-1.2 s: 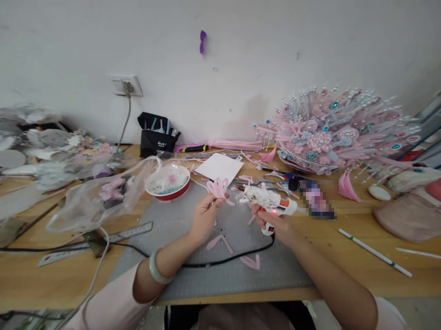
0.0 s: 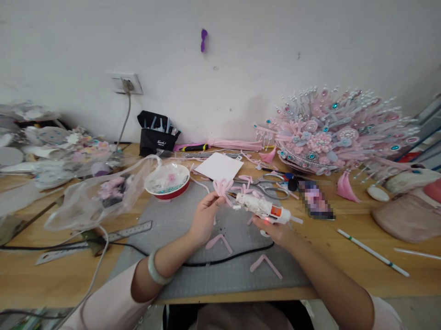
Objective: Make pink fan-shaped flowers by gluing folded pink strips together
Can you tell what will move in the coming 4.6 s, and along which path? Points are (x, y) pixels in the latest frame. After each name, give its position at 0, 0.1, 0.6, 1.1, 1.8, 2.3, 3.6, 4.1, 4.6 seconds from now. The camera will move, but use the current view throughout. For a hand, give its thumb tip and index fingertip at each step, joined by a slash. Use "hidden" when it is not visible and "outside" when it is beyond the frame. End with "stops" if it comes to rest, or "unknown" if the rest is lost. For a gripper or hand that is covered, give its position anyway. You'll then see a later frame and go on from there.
white hot glue gun: (263, 208) (263, 208) (263, 207) (264, 205) hidden hidden (246, 201) (248, 205) (248, 205)
folded pink strip: (265, 261) (265, 261) (265, 261) (265, 261) (265, 261) (265, 261) (265, 261) (266, 263) (252, 263)

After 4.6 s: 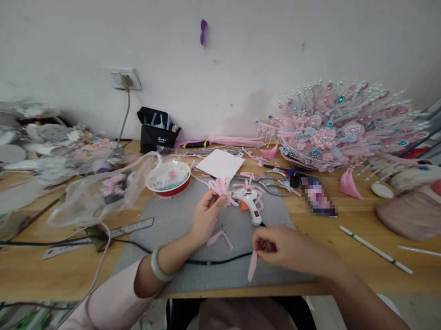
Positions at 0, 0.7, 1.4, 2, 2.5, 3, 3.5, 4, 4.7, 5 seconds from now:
pink fan-shaped flower: (220, 187) (222, 191) (226, 192) (227, 193) (228, 193) (229, 194) stops
folded pink strip: (254, 261) (241, 185) (242, 191) (242, 192) (242, 192) hidden hidden hidden hidden hidden
left hand: (225, 197)/(226, 197) (227, 201)/(228, 201) (229, 204)/(230, 202) (229, 205)/(231, 202) (230, 205)/(232, 202) (232, 206)/(234, 201) (231, 206)/(234, 202) (233, 206)/(235, 202) stops
right hand: (260, 250)/(258, 253) (245, 191)/(242, 189) (240, 200)/(239, 207) (240, 202)/(237, 205) (239, 204)/(235, 206) (240, 205)/(234, 207) (239, 205)/(236, 207) (239, 206)/(238, 211) (238, 205)/(237, 210) (237, 205)/(240, 207)

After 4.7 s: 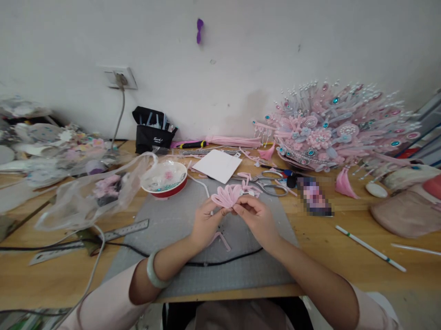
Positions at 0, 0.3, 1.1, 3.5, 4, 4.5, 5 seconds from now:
left hand: (230, 207)/(233, 206) (230, 206)/(232, 206) (233, 213)/(240, 212) stops
right hand: (235, 206)/(234, 210) (233, 206)/(237, 208) (245, 194)/(248, 205) unknown

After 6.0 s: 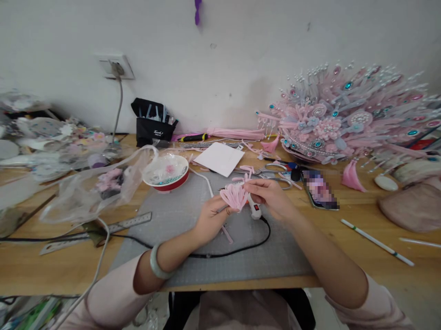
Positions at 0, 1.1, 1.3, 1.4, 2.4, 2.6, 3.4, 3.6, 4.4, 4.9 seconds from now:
right hand: (245, 187)/(243, 191) (245, 190)/(243, 194) (246, 190)/(244, 195) (246, 189)/(244, 193) (245, 186)/(242, 190) (246, 186)/(241, 189) (245, 186)/(241, 186) (246, 186)/(241, 185) (245, 184)/(240, 185) (254, 175)/(245, 184)

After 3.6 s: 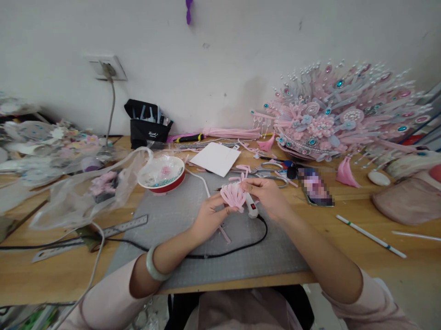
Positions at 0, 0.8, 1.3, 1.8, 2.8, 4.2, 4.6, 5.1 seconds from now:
pink fan-shaped flower: (233, 195) (233, 195) (230, 195) (222, 189) stops
left hand: (237, 207)/(240, 204) (237, 208)/(240, 205) (235, 206)/(238, 204) (228, 199)/(230, 200) (227, 198)/(233, 200) (226, 197)/(233, 196) (227, 198)/(233, 198) (228, 199)/(233, 200)
right hand: (241, 185)/(237, 184) (240, 184)/(236, 184) (249, 174)/(241, 183) (232, 198)/(233, 200) (232, 197)/(231, 196) (257, 175)/(253, 175) (255, 180)/(255, 182) (262, 176)/(260, 177)

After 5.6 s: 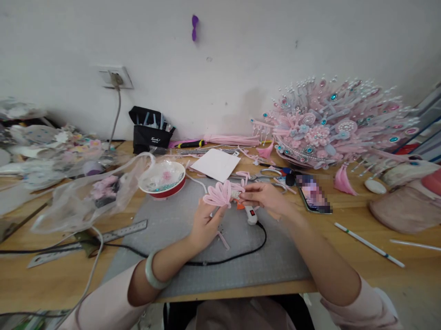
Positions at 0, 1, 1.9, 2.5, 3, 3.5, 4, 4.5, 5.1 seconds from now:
pink fan-shaped flower: (218, 194) (221, 191) (222, 194) (224, 198) (224, 197) (225, 197) (228, 199) (228, 199) (223, 195)
left hand: (225, 205)/(231, 202) (224, 203)/(230, 201) (223, 205)/(228, 206) (225, 209)/(231, 210) (227, 208)/(232, 210) (228, 209)/(234, 208) (230, 212)/(236, 211) (231, 211)/(234, 217) (226, 207)/(228, 215)
right hand: (240, 197)/(239, 192) (230, 202)/(233, 202) (231, 203)/(229, 202) (231, 208)/(236, 203) (230, 208)/(233, 206) (241, 192)/(238, 194) (243, 192)/(239, 190) (245, 192)/(242, 190) (236, 201)/(236, 199)

